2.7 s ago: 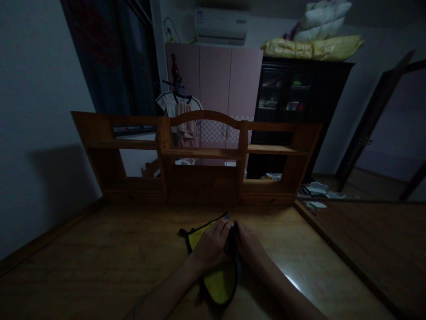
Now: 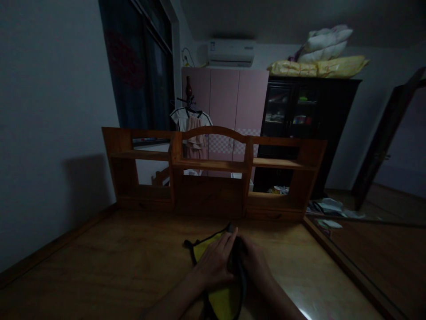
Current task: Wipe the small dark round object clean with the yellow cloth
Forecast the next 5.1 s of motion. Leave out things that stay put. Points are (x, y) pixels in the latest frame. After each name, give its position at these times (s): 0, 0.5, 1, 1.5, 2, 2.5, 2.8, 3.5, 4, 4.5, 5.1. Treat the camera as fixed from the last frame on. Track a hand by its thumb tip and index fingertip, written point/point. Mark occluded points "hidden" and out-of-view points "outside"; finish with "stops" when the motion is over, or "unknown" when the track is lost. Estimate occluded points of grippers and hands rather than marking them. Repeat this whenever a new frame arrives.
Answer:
yellow cloth with dark trim: (221, 284) (220, 285) (221, 284) (221, 285) (225, 287) (227, 286) (227, 287) (227, 289) (224, 294) (223, 292) (222, 290)
left hand: (236, 275)/(238, 231) (233, 270)/(235, 229) (233, 272)/(235, 229) (233, 268)/(232, 227) (242, 270)/(233, 230) (242, 272)/(235, 234) (242, 272)/(235, 233) (242, 272)/(237, 234) (241, 268)/(232, 231) (240, 261)/(230, 226) (230, 259)/(243, 237)
right hand: (240, 248)/(233, 238) (237, 252)/(231, 237) (241, 249)/(236, 245) (239, 252)/(231, 239) (246, 255)/(235, 241) (245, 256)/(235, 242) (245, 254)/(237, 245) (243, 256)/(235, 243) (243, 248)/(235, 245) unknown

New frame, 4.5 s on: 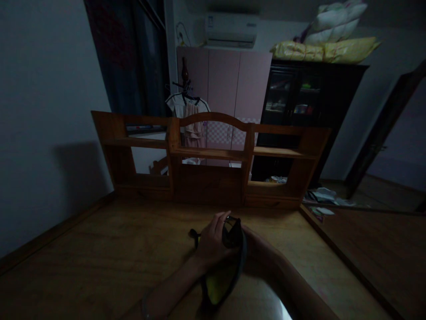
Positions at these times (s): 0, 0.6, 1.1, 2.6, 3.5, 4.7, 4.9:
yellow cloth with dark trim: (223, 272) (223, 270) (231, 269) (230, 268) (231, 270) stops
left hand: (240, 245)/(230, 213) (229, 243)/(243, 223) (235, 250)/(245, 223) (238, 253)/(236, 217) (238, 253)/(236, 216) (241, 250)/(229, 212) (241, 251)/(232, 213)

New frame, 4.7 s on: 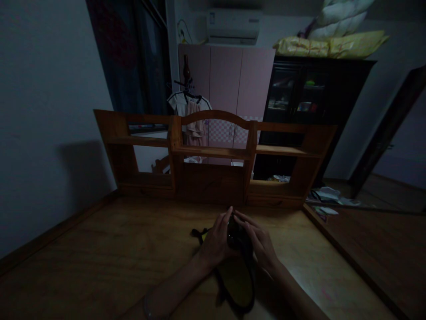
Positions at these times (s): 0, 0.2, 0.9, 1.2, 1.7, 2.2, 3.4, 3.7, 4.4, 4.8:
left hand: (243, 250)/(231, 210) (243, 250)/(234, 212) (243, 259)/(239, 215) (242, 259)/(237, 214) (241, 257)/(239, 216) (241, 256)/(241, 223) (243, 258)/(241, 224) (243, 255)/(241, 224) stops

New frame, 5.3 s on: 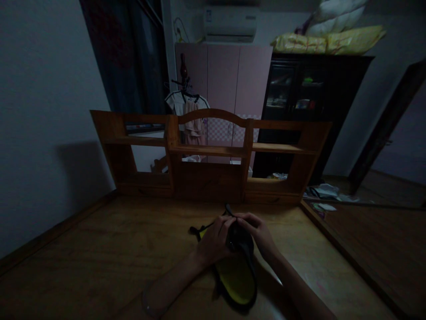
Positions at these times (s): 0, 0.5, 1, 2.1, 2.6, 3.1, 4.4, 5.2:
yellow cloth with dark trim: (234, 268) (234, 269) (234, 268) (233, 267) (232, 267) (231, 266) (226, 261) (225, 263)
left hand: (241, 249)/(236, 219) (241, 250)/(236, 218) (241, 250)/(236, 216) (239, 250)/(236, 217) (235, 247)/(235, 216) (235, 246)/(235, 215) (236, 239)/(241, 221) (236, 242)/(234, 216)
right hand: (241, 221)/(238, 218) (240, 222)/(238, 220) (239, 222)/(236, 218) (238, 223)/(235, 219) (234, 229)/(233, 220) (239, 226)/(237, 219) (236, 233)/(233, 219) (236, 233)/(231, 220)

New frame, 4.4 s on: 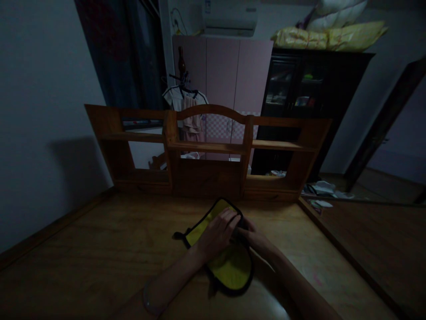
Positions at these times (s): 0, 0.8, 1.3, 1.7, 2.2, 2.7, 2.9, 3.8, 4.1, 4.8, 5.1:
yellow cloth with dark trim: (225, 256) (224, 259) (222, 252) (225, 251) (227, 249) (227, 248) (227, 248) (226, 248) (226, 249) (228, 246) (227, 244)
small dark round object: (236, 231) (233, 227) (234, 220) (236, 224) (233, 226) (230, 222) (231, 223) (228, 219) (233, 224) stops
left hand: (235, 235)/(240, 217) (235, 238)/(234, 212) (231, 229)/(236, 209) (233, 236)/(239, 211) (231, 240)/(235, 213) (230, 233)/(231, 209) (231, 236)/(233, 211) (232, 231)/(227, 206) (231, 234)/(235, 211) (234, 235)/(236, 210) (235, 237)/(233, 209)
right hand: (235, 229)/(232, 216) (235, 229)/(231, 216) (238, 222)/(235, 209) (242, 222)/(239, 214) (240, 222)/(240, 220) (236, 223)/(232, 220) (237, 225)/(233, 219) (235, 222)/(230, 213) (236, 225)/(232, 214) (242, 222)/(236, 219) (240, 222)/(235, 215)

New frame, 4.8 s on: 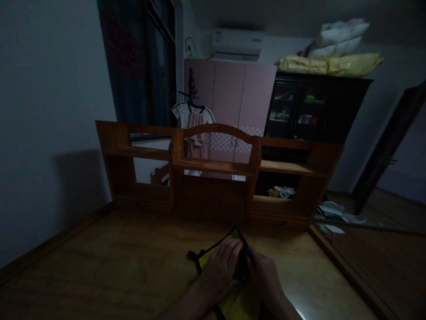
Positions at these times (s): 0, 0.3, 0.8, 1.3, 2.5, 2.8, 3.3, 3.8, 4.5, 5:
yellow cloth with dark trim: (233, 289) (232, 287) (238, 296) (237, 299) (225, 309) (225, 311) (229, 309) stops
small dark round object: (241, 263) (239, 260) (234, 253) (235, 260) (238, 269) (238, 270) (230, 251) (230, 251) (232, 253) (234, 255)
left hand: (240, 275)/(243, 245) (241, 277)/(239, 242) (237, 273)/(232, 235) (240, 273)/(236, 240) (240, 287)/(243, 250) (242, 287)/(244, 250) (232, 266)/(227, 235) (233, 264)/(227, 235) (233, 266)/(228, 235) (238, 269)/(233, 238)
right hand: (249, 257)/(242, 253) (247, 258)/(241, 248) (248, 255)/(244, 237) (244, 256)/(239, 244) (243, 262)/(237, 252) (243, 262)/(239, 248) (249, 256)/(236, 255) (244, 261)/(237, 244) (243, 261)/(236, 247) (248, 255)/(240, 246)

